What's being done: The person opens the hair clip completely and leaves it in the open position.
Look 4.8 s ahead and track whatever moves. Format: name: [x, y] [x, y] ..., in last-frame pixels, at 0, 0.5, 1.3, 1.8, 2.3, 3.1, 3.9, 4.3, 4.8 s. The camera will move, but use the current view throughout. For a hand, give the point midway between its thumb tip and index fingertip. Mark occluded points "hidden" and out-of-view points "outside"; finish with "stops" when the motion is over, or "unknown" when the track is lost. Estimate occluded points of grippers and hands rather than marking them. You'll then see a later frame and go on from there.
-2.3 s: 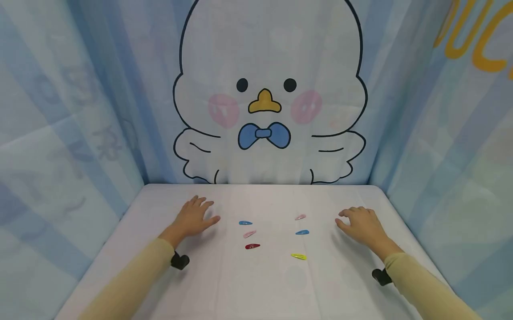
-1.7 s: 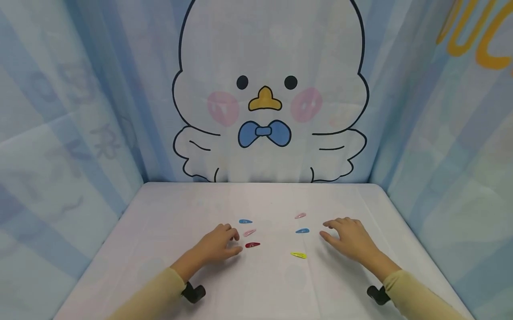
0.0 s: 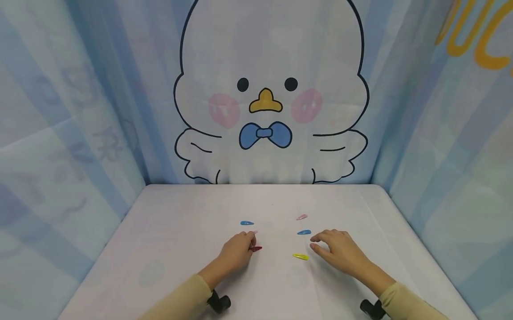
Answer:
red hair clip: [256, 249] [265, 256] [280, 265] [277, 258] [274, 248] [266, 252] [258, 255] stops
left hand: [255, 248] [263, 255] [279, 264] [277, 254] [272, 246] [264, 253] [254, 255] stops
right hand: [312, 242] [300, 250] [285, 266] [286, 260] [283, 253] [288, 242] [303, 251] [306, 257] [304, 259]

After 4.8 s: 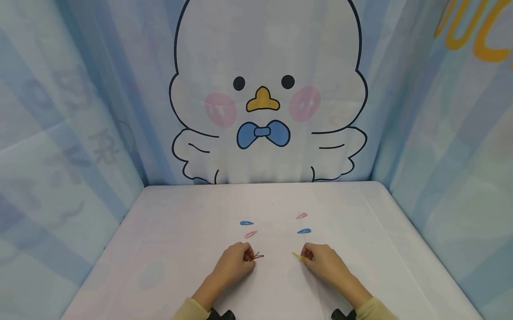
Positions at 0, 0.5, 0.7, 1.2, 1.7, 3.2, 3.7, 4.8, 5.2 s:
yellow hair clip: [297, 256] [286, 261] [282, 262] [284, 259] [284, 241] [284, 240] [285, 236] [290, 241] [292, 250]
left hand: [255, 259] [266, 256] [276, 257] [279, 256] [275, 238] [275, 236] [275, 234] [254, 227] [253, 228]
right hand: [304, 259] [292, 262] [289, 262] [289, 259] [291, 240] [294, 242] [294, 239] [298, 240] [300, 247]

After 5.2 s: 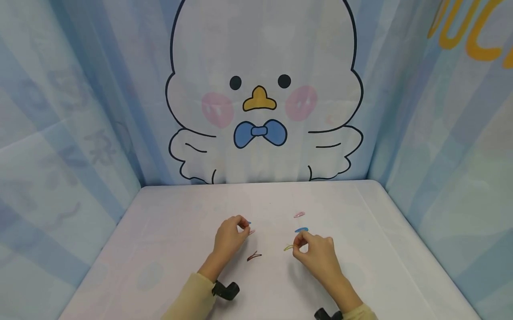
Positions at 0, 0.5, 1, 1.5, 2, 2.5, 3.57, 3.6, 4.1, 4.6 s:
pink hair clip: [252, 232] [252, 232] [249, 234] [250, 234] [251, 233] [261, 226] [302, 259] [302, 259] [305, 262] [289, 250]
left hand: [251, 227] [249, 230] [249, 233] [249, 235] [250, 232] [261, 227] [281, 239] [280, 239] [274, 233] [270, 231]
right hand: [297, 246] [298, 252] [297, 254] [298, 252] [296, 244] [288, 234] [292, 241] [292, 241] [290, 240] [290, 236]

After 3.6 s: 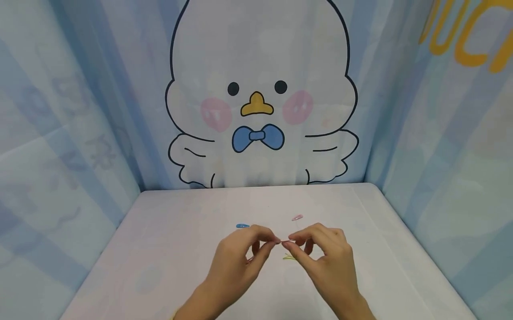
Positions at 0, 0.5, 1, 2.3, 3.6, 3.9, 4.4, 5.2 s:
pink hair clip: [283, 241] [278, 237] [273, 230] [269, 221] [251, 238] stops
left hand: [276, 239] [270, 233] [266, 232] [263, 224] [248, 238] stops
right hand: [288, 241] [286, 240] [285, 236] [289, 224] [302, 221] [304, 223] [305, 228] [305, 233]

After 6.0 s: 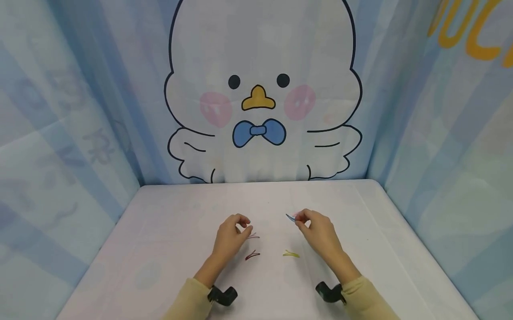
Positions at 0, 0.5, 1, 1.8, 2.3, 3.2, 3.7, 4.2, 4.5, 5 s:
blue hair clip: [291, 218] [282, 220] [281, 227] [278, 230] [279, 227] [281, 221] [284, 219] [291, 223] [296, 229] [297, 234]
left hand: [253, 225] [271, 217] [278, 224] [272, 228] [272, 229] [270, 224] [262, 220] [249, 216] [245, 218] [241, 217]
right hand: [297, 221] [290, 225] [289, 232] [290, 232] [290, 233] [293, 224] [295, 221] [300, 225] [304, 229] [306, 233]

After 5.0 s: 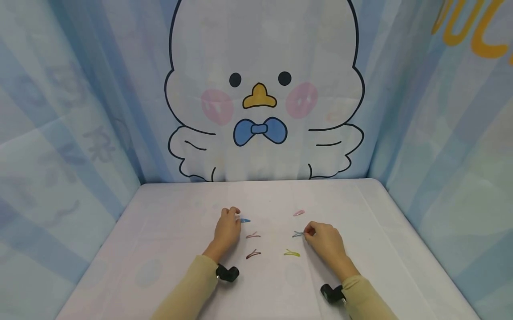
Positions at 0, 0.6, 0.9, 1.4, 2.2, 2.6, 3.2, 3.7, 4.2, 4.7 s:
blue hair clip: [244, 220] [245, 220] [246, 221] [248, 220] [269, 222] [277, 226] [281, 229] [285, 229] [288, 227] [283, 223]
left hand: [241, 216] [241, 219] [242, 220] [245, 220] [265, 222] [272, 225] [274, 227] [278, 228] [279, 229] [276, 226]
right hand: [307, 233] [311, 235] [313, 236] [308, 230] [285, 223] [281, 226] [292, 227] [294, 227] [299, 232] [295, 226]

